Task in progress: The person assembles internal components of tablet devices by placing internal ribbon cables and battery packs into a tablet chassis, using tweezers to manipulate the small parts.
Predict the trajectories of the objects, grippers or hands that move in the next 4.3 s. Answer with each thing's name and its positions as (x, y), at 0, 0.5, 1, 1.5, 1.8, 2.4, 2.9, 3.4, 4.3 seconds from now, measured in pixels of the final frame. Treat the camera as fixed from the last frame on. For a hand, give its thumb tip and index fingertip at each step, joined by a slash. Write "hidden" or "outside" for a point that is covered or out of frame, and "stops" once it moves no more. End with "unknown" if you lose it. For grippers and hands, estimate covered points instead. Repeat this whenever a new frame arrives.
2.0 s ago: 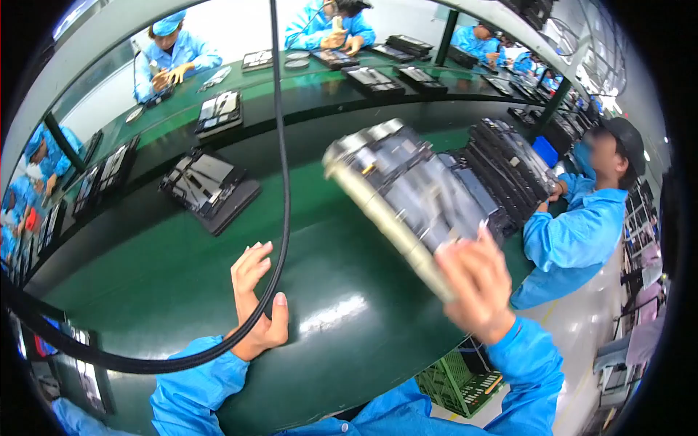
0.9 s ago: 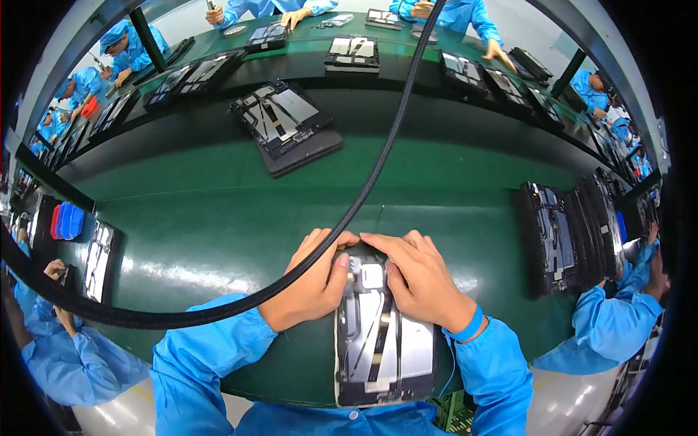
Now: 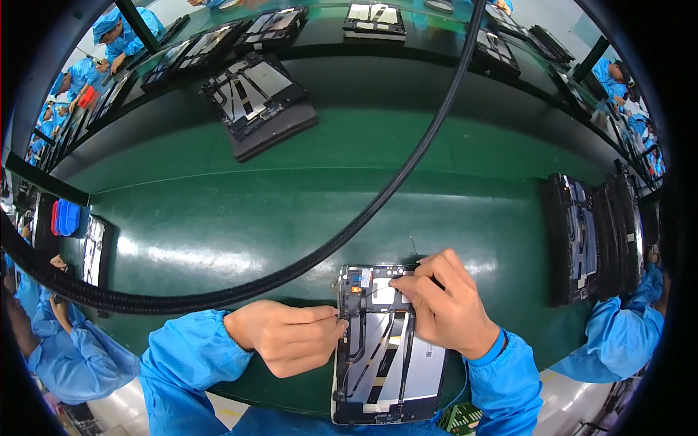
left hand: (319, 342)/(326, 332) (333, 335)/(336, 327) (351, 334)/(356, 324) (367, 323)/(380, 312) (372, 325)/(386, 316) (388, 331)/(392, 328) (413, 333)/(398, 320) (428, 350)/(458, 338) (449, 350)/(460, 341)
right hand: (415, 292)/(401, 281) (423, 298)/(414, 289) (442, 301)/(441, 281) (451, 315)/(439, 306) (458, 315)/(444, 311) (465, 312)/(463, 311) (489, 290)/(491, 288) (490, 290)/(510, 285) (498, 300)/(510, 296)

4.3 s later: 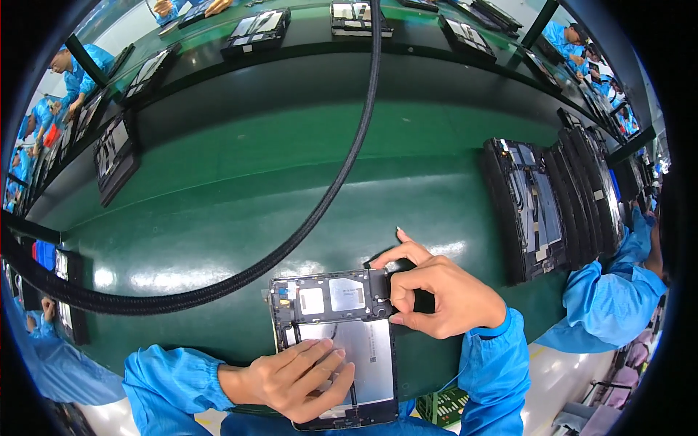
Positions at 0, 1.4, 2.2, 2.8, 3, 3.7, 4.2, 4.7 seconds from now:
left hand: (334, 373)/(343, 365) (351, 360)/(360, 342) (350, 361)/(363, 343) (352, 362)/(368, 340) stops
right hand: (402, 314)/(412, 313) (399, 314)/(397, 310) (399, 310)/(393, 306) (362, 300)/(355, 287) (358, 299)/(352, 287) (393, 315)/(342, 243) (387, 317)/(338, 255) (390, 317)/(335, 266)

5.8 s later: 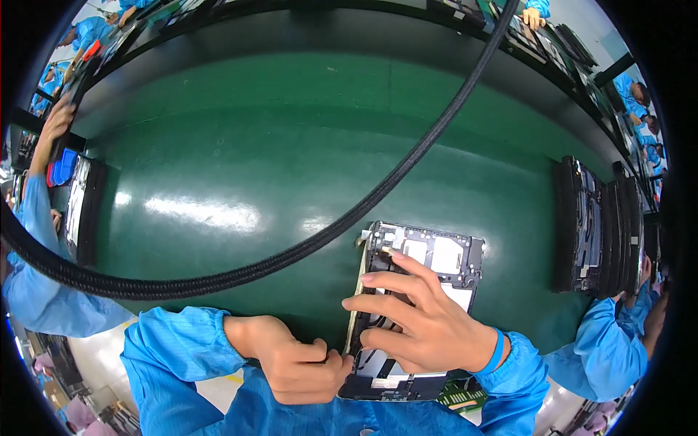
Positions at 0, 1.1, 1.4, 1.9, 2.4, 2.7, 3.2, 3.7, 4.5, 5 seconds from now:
left hand: (332, 371)/(334, 362) (332, 379)/(334, 362) (334, 368)/(337, 351) (333, 357)/(336, 338) (334, 351)/(336, 334) (337, 349)/(338, 334) (340, 322)/(342, 309) (334, 294)/(330, 288) (339, 297)/(338, 290) (334, 301)/(337, 294)
right hand: (387, 346)/(383, 338) (394, 307)/(384, 304) (392, 309)/(385, 305) (395, 309)/(386, 301) (395, 306)/(387, 295) (392, 296)/(382, 285) (393, 287)/(387, 273) (382, 278)/(377, 267) (394, 275)/(398, 266) (388, 267)/(384, 242)

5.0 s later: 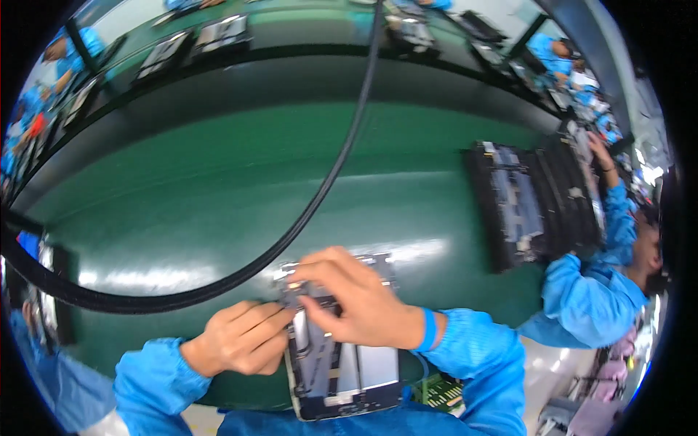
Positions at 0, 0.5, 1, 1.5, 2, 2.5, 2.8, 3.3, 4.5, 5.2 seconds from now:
open tablet chassis on white foam pad: (341, 338) (318, 263) (195, 118) (132, 156) stops
open tablet chassis on black foam pad: (510, 204) (510, 204) (524, 189) (387, 277) (325, 316) (316, 321) (328, 312) (326, 332) (332, 331) (337, 324)
left hand: (279, 338)/(278, 332) (322, 360)/(348, 347) (228, 185)/(240, 172) (228, 213)/(237, 197) (263, 229)/(279, 219) (261, 255)/(272, 220) (263, 277)/(268, 226) (265, 308)/(269, 246) (272, 310)/(279, 254) (271, 338)/(287, 326)
right hand: (312, 298)/(297, 278) (446, 241)/(463, 201) (530, 245)/(545, 220) (412, 358)/(398, 327) (299, 380)/(274, 354) (334, 364)/(317, 311) (308, 267)/(306, 243) (306, 269)/(313, 262) (332, 309)/(333, 303) (338, 312)/(339, 305)

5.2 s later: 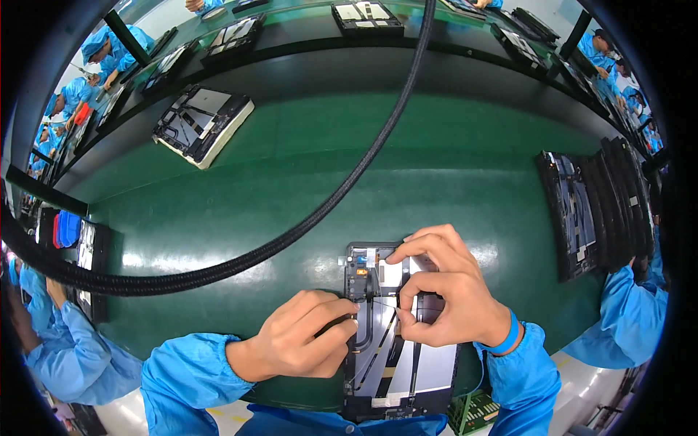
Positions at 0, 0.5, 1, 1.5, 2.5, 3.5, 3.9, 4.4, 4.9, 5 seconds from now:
left hand: (332, 333)/(354, 323) (335, 345)/(346, 327) (355, 341)/(351, 331) (401, 354)/(448, 324) (420, 342)/(436, 317) (419, 335)/(440, 317) (424, 346)/(438, 321) (421, 349)/(443, 313) stops
right hand: (408, 312)/(411, 305) (404, 320)/(408, 312) (437, 304)/(452, 299) (459, 295)/(468, 285) (456, 294)/(462, 289) (455, 293)/(460, 291) (453, 283)/(459, 275) (445, 270)/(452, 262) (433, 274)/(440, 263) (432, 273)/(439, 262)

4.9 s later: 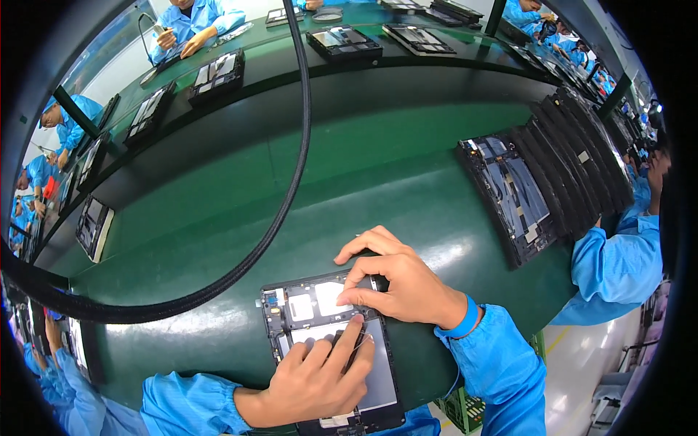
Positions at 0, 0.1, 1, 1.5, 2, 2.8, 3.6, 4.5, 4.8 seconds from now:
open tablet chassis on black foam pad: (333, 353) (333, 353) (333, 353) (333, 353) (333, 353) (346, 343) (348, 338) stops
left hand: (353, 373)/(362, 341) (354, 373)/(361, 340) (329, 371)/(337, 347) (338, 373)/(334, 359) (339, 367)/(334, 355) (289, 409)/(289, 401) (296, 399)/(295, 391) (282, 372)/(285, 365) (284, 368)/(283, 361)
right hand: (341, 305)/(348, 293) (340, 305)/(346, 293) (337, 304)/(324, 287) (377, 318)/(318, 265) (378, 317)/(319, 273) (325, 375)/(322, 366) (319, 371)/(311, 362) (323, 336)/(313, 331) (322, 335)/(312, 330)

